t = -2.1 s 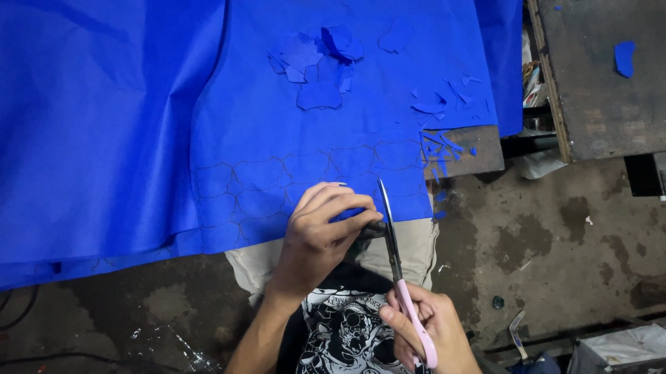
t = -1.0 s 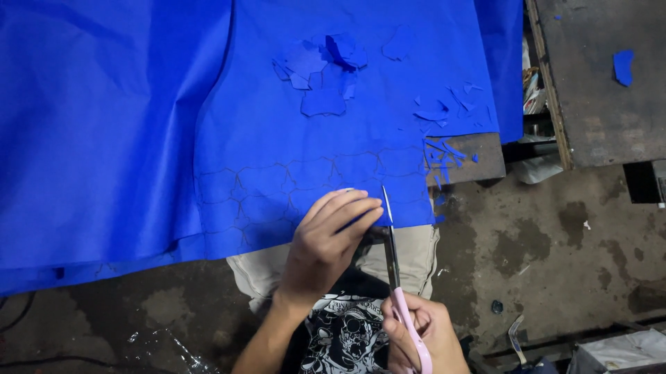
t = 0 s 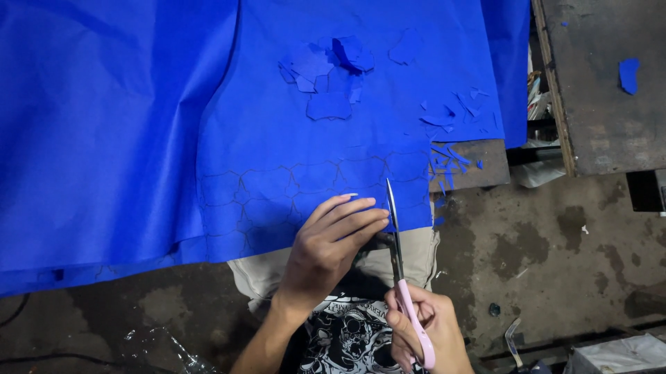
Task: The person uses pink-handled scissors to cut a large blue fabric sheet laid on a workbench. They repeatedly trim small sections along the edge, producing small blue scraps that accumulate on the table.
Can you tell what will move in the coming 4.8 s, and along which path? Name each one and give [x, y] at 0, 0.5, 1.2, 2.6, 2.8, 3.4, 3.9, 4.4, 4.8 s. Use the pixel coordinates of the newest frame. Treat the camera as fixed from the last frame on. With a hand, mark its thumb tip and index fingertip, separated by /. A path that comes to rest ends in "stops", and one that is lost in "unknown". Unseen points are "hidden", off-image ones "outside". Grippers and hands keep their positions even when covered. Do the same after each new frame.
pink-handled scissors: [401, 276] [399, 277] [400, 274] [397, 264] [396, 264] [398, 259] [398, 260] [401, 262] [400, 255]
left hand: [372, 231]/[387, 224] [370, 232]/[385, 224] [369, 235]/[384, 227] [371, 236]/[387, 229] [370, 235]/[386, 230] [366, 237]/[383, 229] [366, 237]/[383, 230] [362, 234]/[381, 201] [364, 235]/[381, 209]
right hand: [382, 311]/[390, 317] [379, 311]/[389, 318] [384, 307]/[388, 317] [375, 297]/[384, 307] [373, 296]/[381, 303] [383, 292]/[386, 299] [379, 293]/[391, 300] [389, 297]/[391, 304] [383, 295]/[393, 297]

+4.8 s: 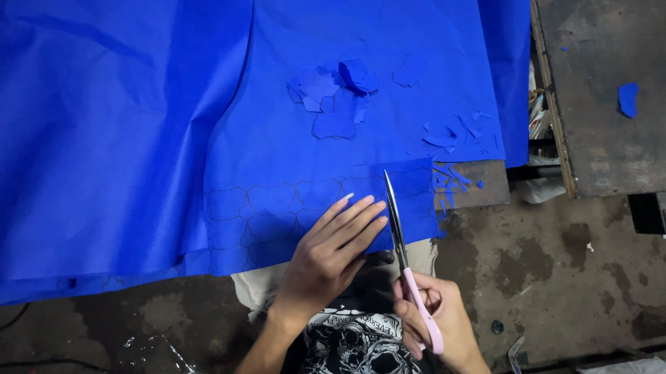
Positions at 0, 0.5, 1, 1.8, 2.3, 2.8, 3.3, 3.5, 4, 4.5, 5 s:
pink-handled scissors: [405, 265] [409, 259] [409, 257] [399, 259] [401, 257] [405, 254] [414, 257] [441, 255] [477, 249] [494, 231] [488, 161]
blue fabric strip with traced outlines: [416, 203] [416, 203] [416, 203] [416, 203] [416, 203] [416, 203] [416, 203] [416, 203] [416, 203] [424, 204] [374, 193]
left hand: [370, 244]/[387, 219] [368, 246]/[384, 221] [368, 248]/[384, 222] [367, 246]/[387, 223] [369, 248]/[389, 225] [370, 251]/[392, 225] [373, 248]/[395, 218] [390, 253]/[404, 218] [424, 191]/[433, 158] [428, 185]/[439, 138] [378, 193]/[369, 183]
right hand: [388, 304]/[397, 306] [393, 295]/[405, 297] [394, 294]/[404, 297] [380, 289]/[388, 298] [381, 285]/[389, 299] [386, 283]/[398, 299] [401, 288]/[409, 302] [425, 297]/[431, 299] [439, 274]/[454, 285] [442, 238]/[465, 245] [432, 188]/[454, 178]

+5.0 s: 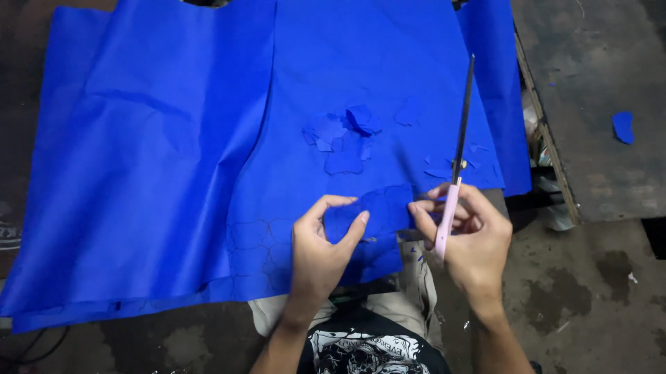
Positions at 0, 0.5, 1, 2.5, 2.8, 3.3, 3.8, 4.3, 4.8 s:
pink-handled scissors: [456, 181] [424, 261] [412, 287] [397, 270] stops
blue fabric strip with traced outlines: [369, 214] [364, 202] [355, 197] [356, 208] [357, 208] [355, 210] stops
left hand: [365, 212]/[357, 204] [362, 205]/[347, 187] [354, 195]/[348, 191] [366, 216]/[347, 198] stops
right hand: [411, 206]/[430, 196] [401, 299]/[406, 291] [394, 328]/[402, 324] [377, 308]/[382, 300] [377, 309]/[381, 300] [377, 308]/[382, 301] [377, 303]/[384, 303] [376, 302]/[385, 305] [375, 301]/[388, 309]

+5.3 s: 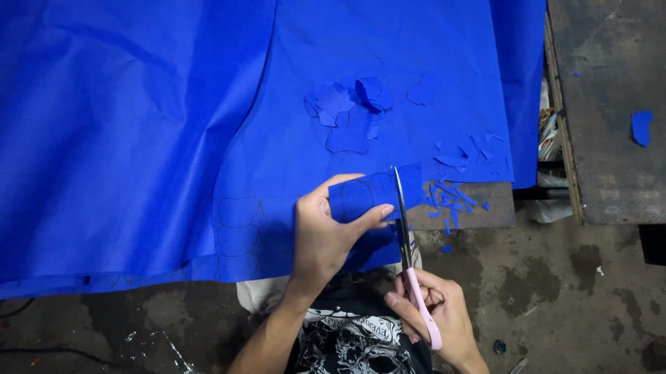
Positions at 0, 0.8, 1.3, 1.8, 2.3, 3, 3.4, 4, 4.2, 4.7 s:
pink-handled scissors: [409, 264] [407, 267] [408, 270] [409, 268] [408, 265] [435, 262] [433, 264] [439, 265] [430, 266] [426, 273]
blue fabric strip with traced outlines: [364, 196] [359, 195] [359, 201] [361, 204] [352, 199] [353, 181] [354, 170] stops
small rectangular blue fabric piece: [411, 186] [403, 189] [412, 198] [414, 201] [414, 191] [414, 191] [425, 191] [392, 200] stops
left hand: [390, 207]/[372, 184] [383, 190]/[373, 178] [383, 194]/[378, 188] [389, 199]/[385, 194] [378, 190]/[373, 183] [399, 186]/[401, 149] [410, 215]/[417, 148] [394, 201]/[390, 199] [403, 201]/[397, 201] [404, 205]/[395, 191]
right hand: [385, 295]/[403, 307] [383, 297]/[403, 311] [382, 305]/[396, 313] [383, 303]/[396, 307] [384, 295]/[402, 310] [441, 294]/[438, 311] [435, 298]/[432, 314] [411, 296]/[419, 302] [402, 300]/[413, 305] [401, 304]/[410, 310]

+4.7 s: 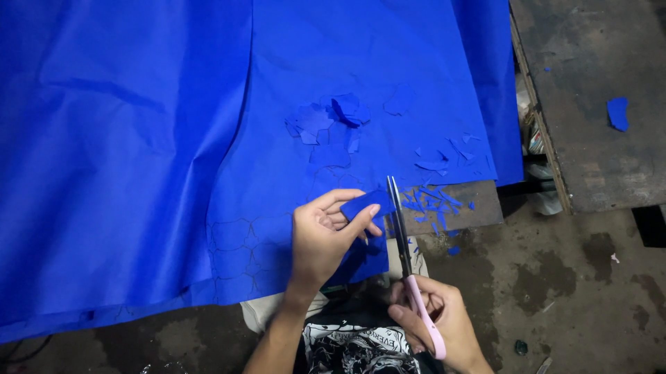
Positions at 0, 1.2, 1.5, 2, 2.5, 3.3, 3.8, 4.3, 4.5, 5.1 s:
left hand: [376, 209]/[368, 196] [382, 209]/[372, 200] [382, 209]/[370, 200] [380, 210]/[369, 199] [379, 212]/[367, 199] [378, 211]/[367, 197] [374, 209]/[373, 208] [377, 212]/[378, 214] stops
right hand: [386, 305]/[396, 310] [385, 307]/[386, 299] [386, 305]/[385, 298] [386, 301]/[389, 299] [385, 301]/[388, 301] [397, 309]/[393, 300] [387, 314]/[389, 303] [389, 328]/[384, 306] stops

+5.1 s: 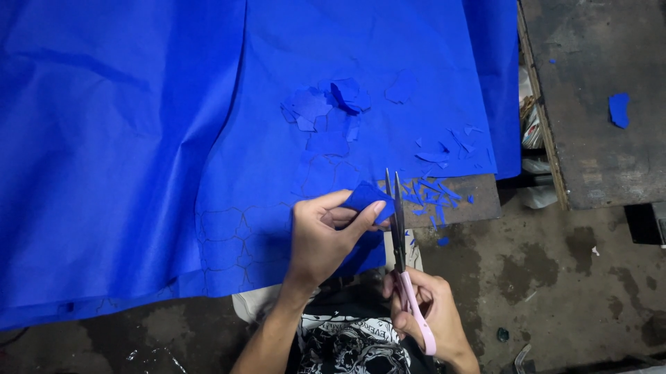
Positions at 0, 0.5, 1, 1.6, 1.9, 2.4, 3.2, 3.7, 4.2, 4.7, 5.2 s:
pink-handled scissors: [402, 268] [401, 267] [402, 268] [402, 267] [417, 263] [399, 270] [404, 264] stops
left hand: [383, 206]/[381, 210] [381, 207]/[381, 208] [381, 208]/[382, 207] [381, 207]/[381, 208] [377, 204]/[373, 208] [379, 198]/[374, 192] [390, 203]/[379, 194] [387, 204]/[377, 200] stops
right hand: [393, 323]/[385, 300] [393, 319]/[387, 301] [388, 312]/[390, 303] [384, 309]/[393, 305] [404, 305]/[398, 297] [398, 321]/[383, 302] [402, 319]/[387, 297] [395, 317]/[385, 296] [394, 318]/[384, 298] [395, 320]/[384, 300] [393, 310]/[387, 298]

